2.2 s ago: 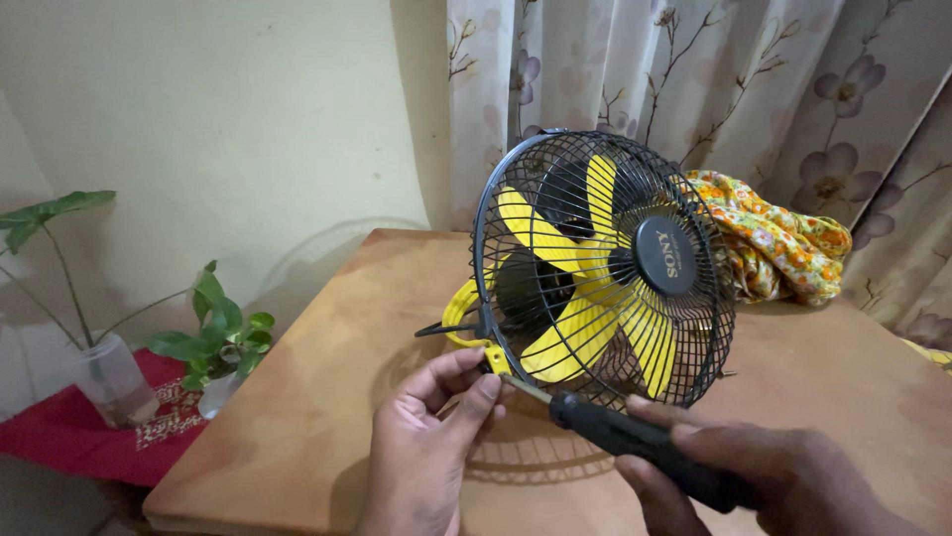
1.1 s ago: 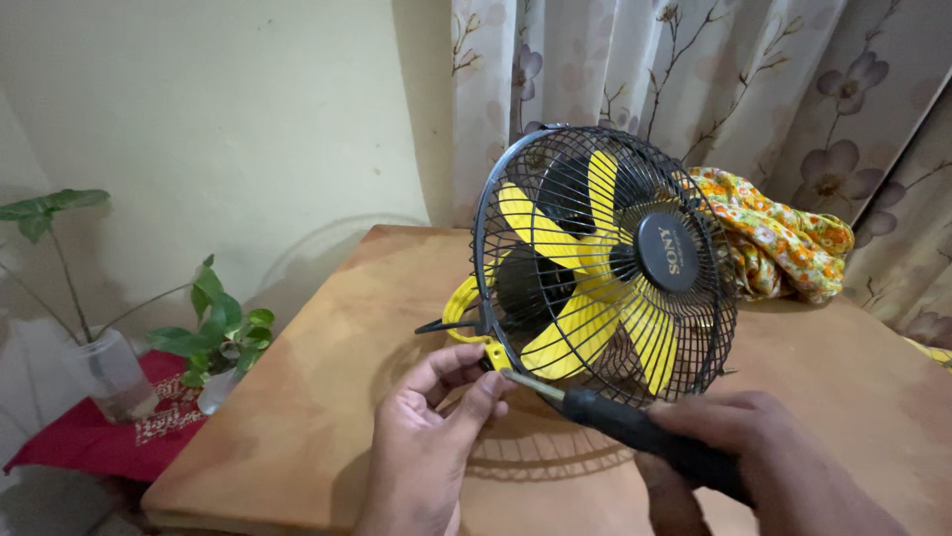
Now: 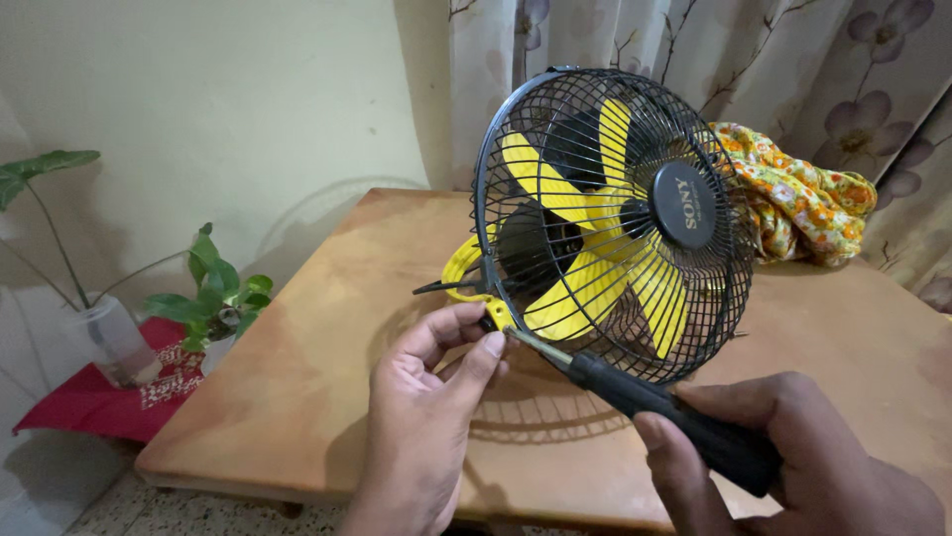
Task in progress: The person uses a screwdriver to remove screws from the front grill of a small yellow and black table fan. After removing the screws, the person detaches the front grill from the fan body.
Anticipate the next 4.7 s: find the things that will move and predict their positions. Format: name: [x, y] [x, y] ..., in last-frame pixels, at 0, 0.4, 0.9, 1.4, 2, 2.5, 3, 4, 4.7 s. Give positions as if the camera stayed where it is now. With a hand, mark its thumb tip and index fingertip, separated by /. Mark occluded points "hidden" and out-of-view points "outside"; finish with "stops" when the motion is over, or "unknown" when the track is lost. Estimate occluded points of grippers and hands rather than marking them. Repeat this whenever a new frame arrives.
black-handled screwdriver: [640, 399] [621, 396] [624, 382] [614, 372] [629, 379] [632, 376] [633, 388] [643, 404] [658, 421]
small yellow plastic clamp: [500, 316] [502, 317] [501, 316] [500, 316] [503, 319] [504, 319] [505, 320] [508, 323] [508, 333]
left hand: [495, 342]/[488, 311] [496, 347]/[489, 316] [497, 344]/[488, 315] [496, 344]/[489, 315] [499, 346]/[495, 318] [499, 346]/[493, 317] [502, 348]/[496, 317] [504, 350]/[497, 319] [506, 356]/[494, 330]
right hand: [659, 416]/[707, 407] [619, 419]/[656, 386] [649, 409]/[665, 360] [661, 417]/[658, 378] [640, 414]/[695, 330] [650, 405]/[686, 336] [641, 424]/[681, 335] [653, 438]/[672, 378] [669, 437]/[690, 397]

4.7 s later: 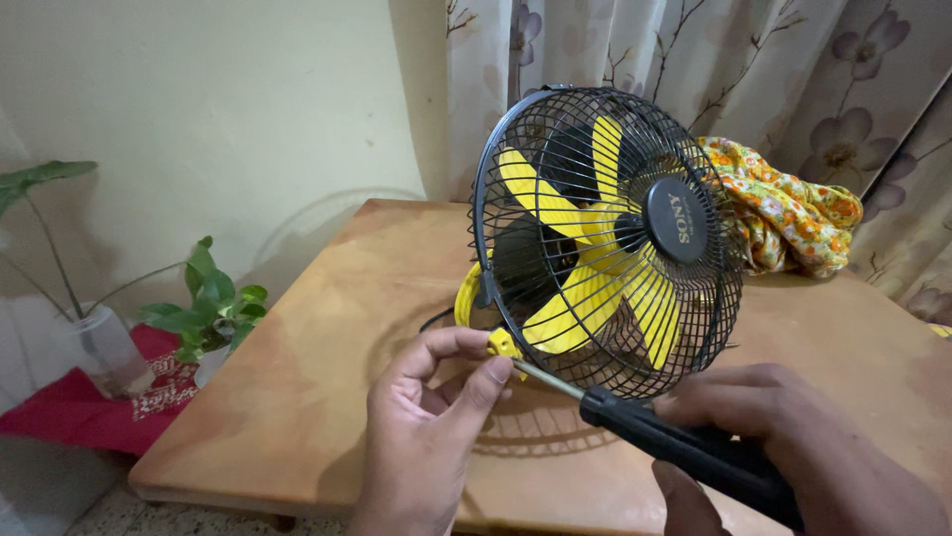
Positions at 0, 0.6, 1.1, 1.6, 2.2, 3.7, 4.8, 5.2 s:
black-handled screwdriver: [652, 432] [709, 431] [757, 370] [718, 414] [741, 427] [821, 280] [705, 275] [714, 283]
black caged fan head with yellow blades: [605, 241] [605, 241] [605, 241] [605, 241] [605, 241] [603, 242] [543, 206] [540, 222]
fan stand with yellow bracket and black base: [467, 295] [467, 295] [467, 295] [467, 295] [467, 295] [479, 298] [634, 156] [640, 171]
small yellow plastic clamp: [503, 344] [468, 340] [552, 383] [604, 385] [672, 420] [826, 290] stops
left hand: [501, 368]/[489, 341] [454, 358]/[460, 330] [535, 402]/[534, 377] [587, 388]/[580, 382] [658, 426]/[654, 416] [616, 349]/[478, 286] [398, 241]/[405, 221] [390, 239]/[399, 222]
right hand: [663, 448]/[683, 408] [759, 445]/[770, 411] [822, 394]/[732, 390] [723, 450]/[690, 402] [687, 465]/[689, 429] [792, 308]/[810, 303] [671, 275]/[667, 283] [691, 269]/[682, 290]

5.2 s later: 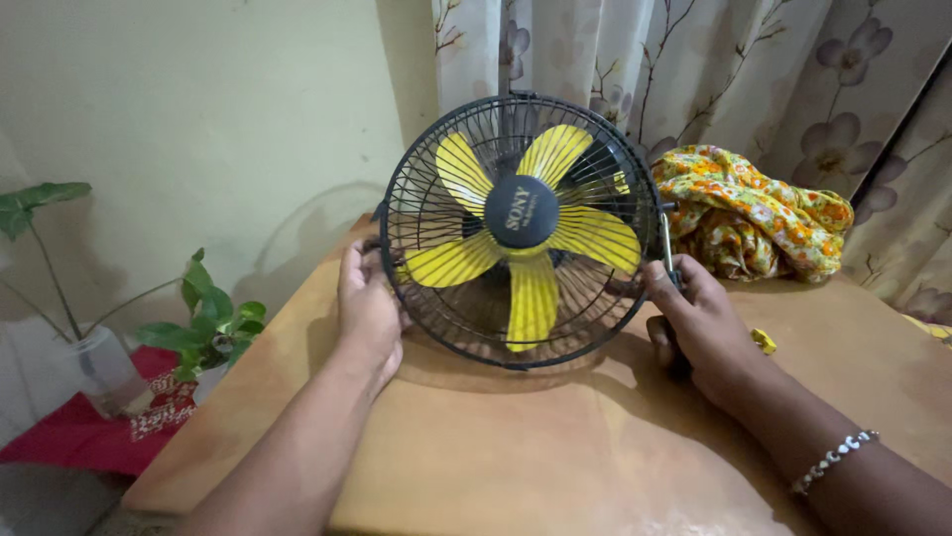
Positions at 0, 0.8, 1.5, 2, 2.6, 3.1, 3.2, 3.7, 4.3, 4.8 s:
black-handled screwdriver: [672, 280] [667, 282] [699, 198] [689, 222] [675, 221] [767, 201] [765, 203] [767, 217] [772, 220] [764, 221]
black caged fan head with yellow blades: [519, 229] [503, 239] [484, 243] stops
fan stand with yellow bracket and black base: [602, 179] [607, 190] [610, 212] [623, 211] [616, 203] [662, 174] [663, 170] [676, 181] [678, 180] [666, 184]
white plug with black cord: hidden hidden hidden hidden hidden [579, 217] [579, 217] [579, 217] [579, 217] [566, 159]
left hand: [377, 245]/[388, 230] [353, 215]/[423, 215] [335, 229]/[400, 236] [334, 235]/[398, 237] [331, 235]/[393, 231] [327, 250]/[387, 243] [306, 231]/[355, 223] [565, 73]/[544, 106] [585, 144]/[578, 168] [572, 147]/[580, 165]
right hand: [650, 267]/[646, 288] [634, 287]/[624, 280] [666, 195]/[663, 202] [653, 223]/[674, 230] [641, 221]/[658, 228] [723, 194]/[752, 201] [722, 194]/[754, 203] [725, 206]/[756, 218] [732, 206]/[757, 217] [724, 208]/[743, 213]

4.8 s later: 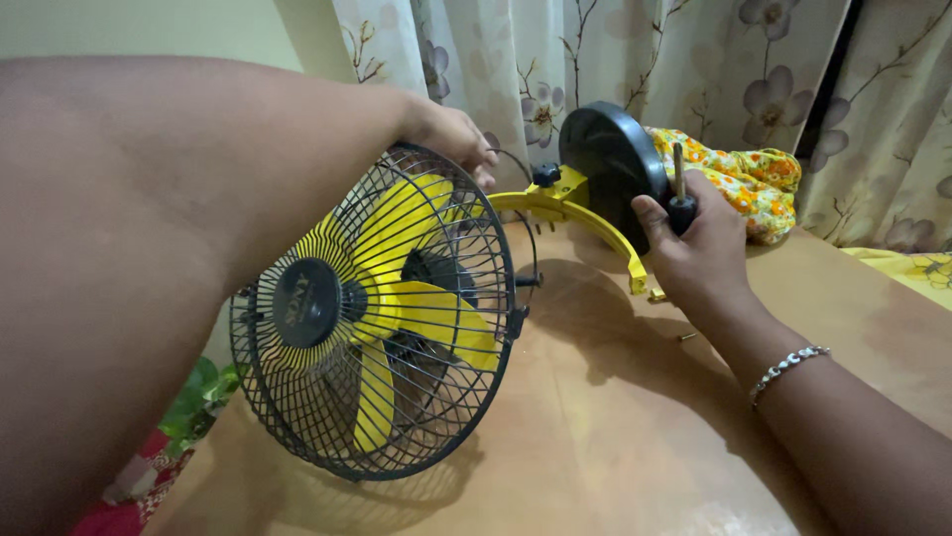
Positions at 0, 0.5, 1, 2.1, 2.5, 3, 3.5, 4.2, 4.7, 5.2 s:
black-handled screwdriver: [680, 207] [682, 206] [685, 198] [690, 196] [685, 199] [684, 193] [708, 186] [691, 190] [737, 188] [741, 182]
fan stand with yellow bracket and black base: [577, 185] [584, 191] [593, 189] [580, 165] [577, 167] [597, 177] [618, 171] [635, 148] [637, 161] [632, 147]
white plug with black cord: [471, 178] [445, 120] [567, 173] [602, 280] [589, 277] [576, 271] [531, 232] [476, 156] [443, 263] [443, 263]
left hand: [486, 158]/[501, 173] [455, 77]/[443, 91] [502, 77]/[496, 115] [474, 153]/[453, 166] [460, 151]/[437, 155] [498, 186]/[473, 185] [508, 158]/[510, 127] [461, 110]/[448, 126] [508, 56]/[484, 62] [670, 220]/[593, 229]
right hand: [636, 201]/[659, 201] [639, 202]/[665, 203] [645, 195]/[676, 206] [647, 185]/[675, 185] [642, 186]/[672, 187] [642, 182]/[676, 190] [665, 175]/[692, 182] [642, 182]/[667, 177] [690, 162]/[697, 169] [728, 136]/[714, 164]

